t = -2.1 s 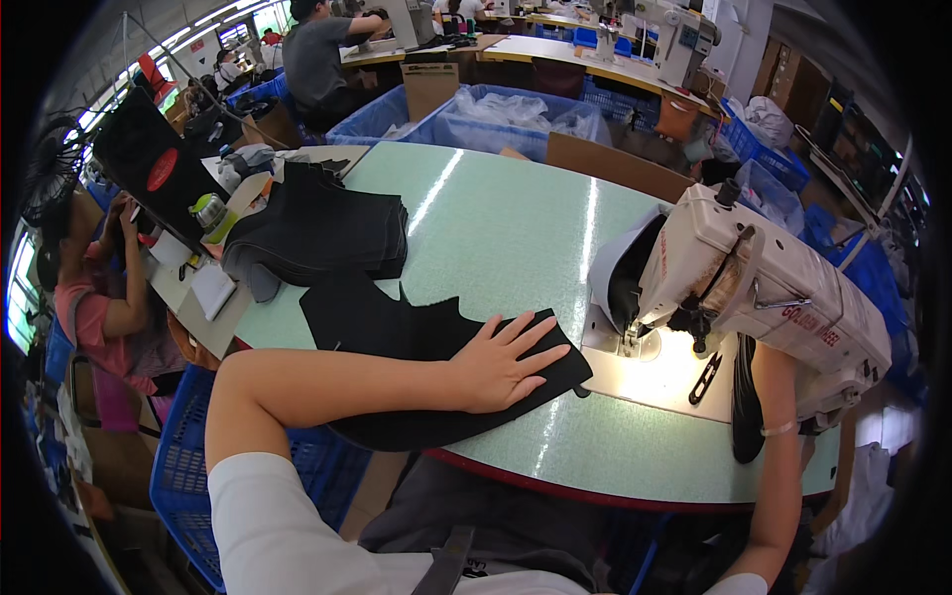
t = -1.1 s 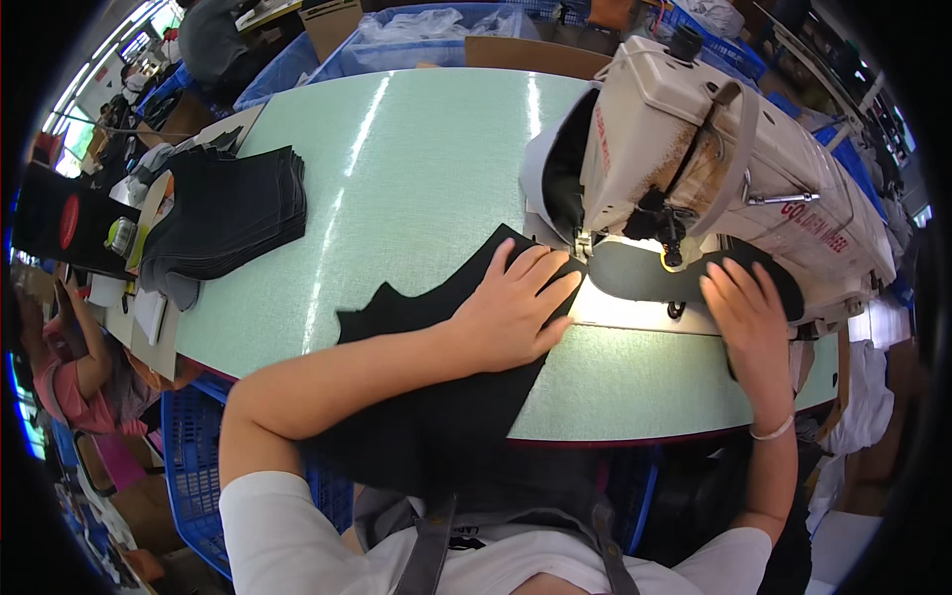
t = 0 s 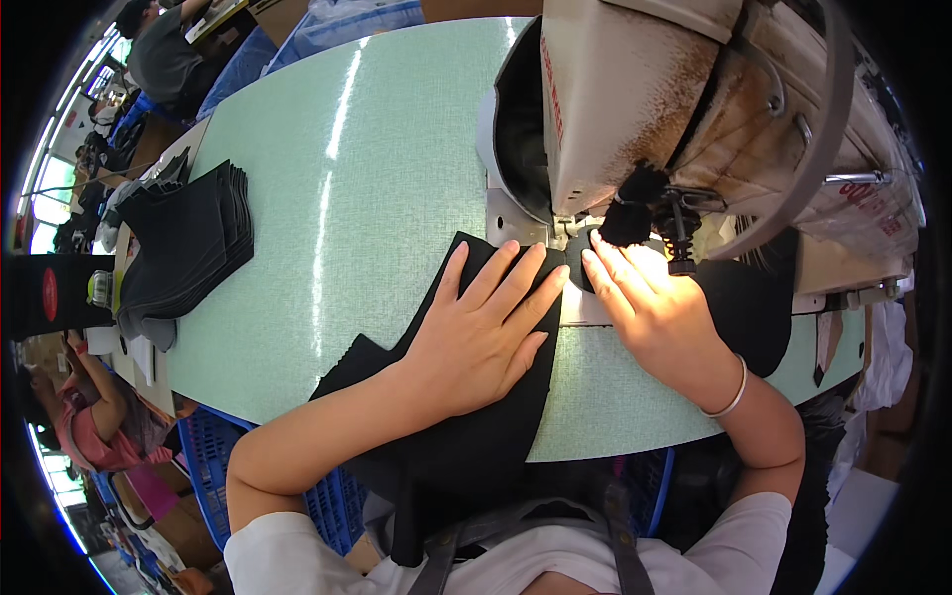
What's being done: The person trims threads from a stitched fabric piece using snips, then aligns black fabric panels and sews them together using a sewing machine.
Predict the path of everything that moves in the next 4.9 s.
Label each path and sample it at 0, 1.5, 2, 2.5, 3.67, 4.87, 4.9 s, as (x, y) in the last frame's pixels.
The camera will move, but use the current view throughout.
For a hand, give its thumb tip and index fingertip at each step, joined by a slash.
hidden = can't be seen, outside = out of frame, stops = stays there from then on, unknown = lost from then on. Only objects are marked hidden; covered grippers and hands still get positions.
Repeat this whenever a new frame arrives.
large black fabric panel: (454, 416) (452, 391) (468, 393) (465, 392) (456, 302) (450, 237) (451, 233)
black sole-shaped fabric piece: (696, 295) (705, 291) (695, 337) (648, 373) (600, 351) (603, 300) (604, 297)
left hand: (531, 339)/(560, 273) (530, 322)/(556, 250) (539, 348)/(559, 256) (545, 378)/(559, 253) (520, 373)/(556, 267) (481, 372)/(549, 312) (485, 384)/(546, 328)
right hand: (616, 303)/(594, 255) (620, 264)/(602, 250) (625, 279)/(600, 258) (616, 296)/(589, 260) (591, 295)/(590, 258) (607, 296)/(592, 241) (608, 299)/(593, 244)

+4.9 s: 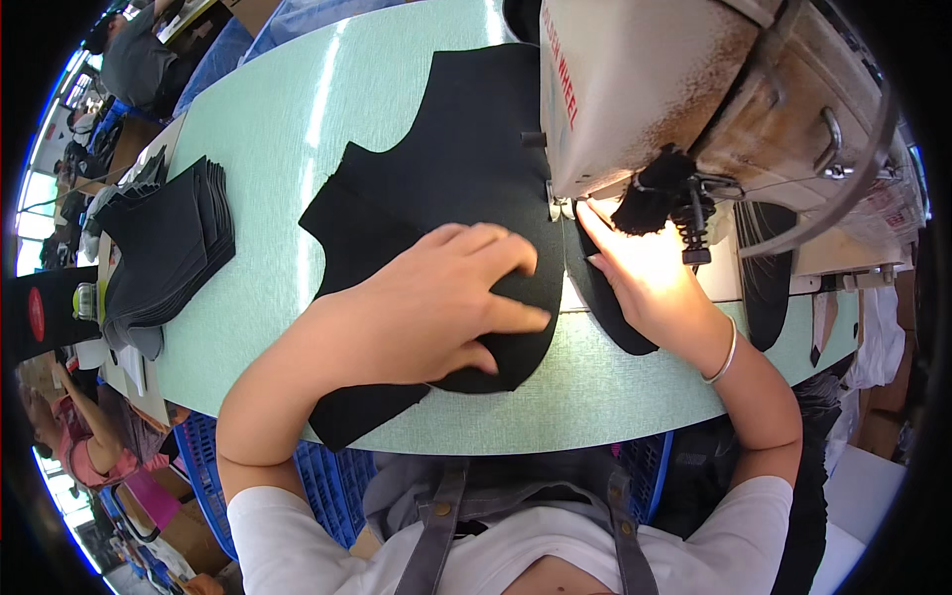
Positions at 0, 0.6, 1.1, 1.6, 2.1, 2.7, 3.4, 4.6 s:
large black fabric panel: (439, 220) (428, 226) (425, 199) (434, 172) (428, 149) (424, 156) (429, 163) (423, 184)
black sole-shaped fabric piece: (598, 280) (596, 259) (586, 242) (585, 238) (579, 221) (581, 212) stops
left hand: (481, 375)/(541, 315) (493, 379)/(503, 371) (500, 331)/(510, 324) (502, 291)/(527, 283) (512, 270)/(536, 253) (535, 264)/(550, 245) (508, 270)/(540, 258) (522, 269)/(526, 269)
right hand: (602, 281)/(585, 226) (615, 287)/(591, 247) (614, 265)/(589, 228) (620, 262)/(598, 231) (610, 250)/(616, 250) (617, 254)/(578, 229) (650, 242)/(639, 227) (620, 258)/(576, 229)

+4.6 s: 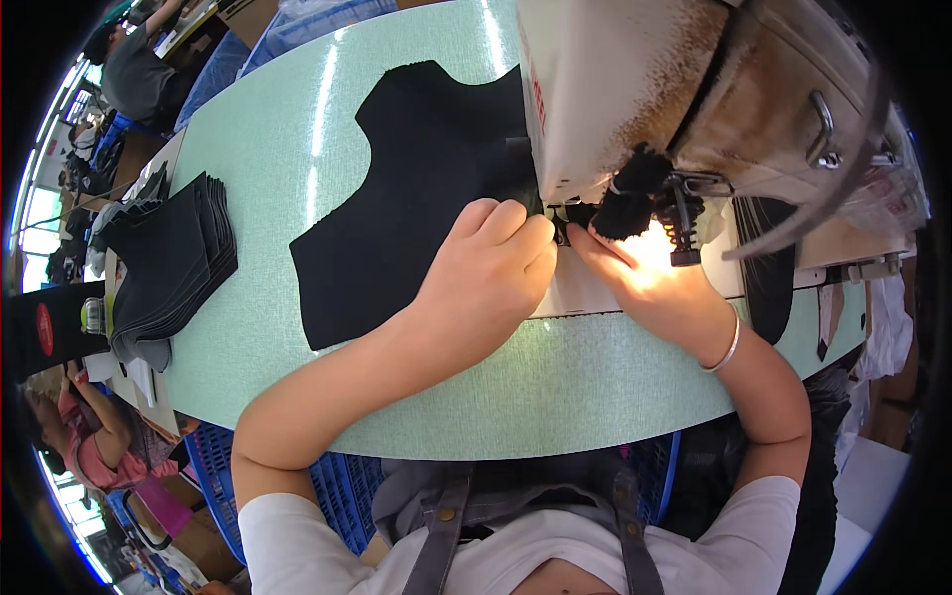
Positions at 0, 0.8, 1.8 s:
large black fabric panel: (419, 193) (425, 201) (471, 248)
left hand: (521, 274)/(525, 274) (508, 286)/(542, 255) (472, 171)/(465, 168)
right hand: (620, 259)/(574, 231) (610, 267)/(590, 242) (651, 273)/(654, 257)

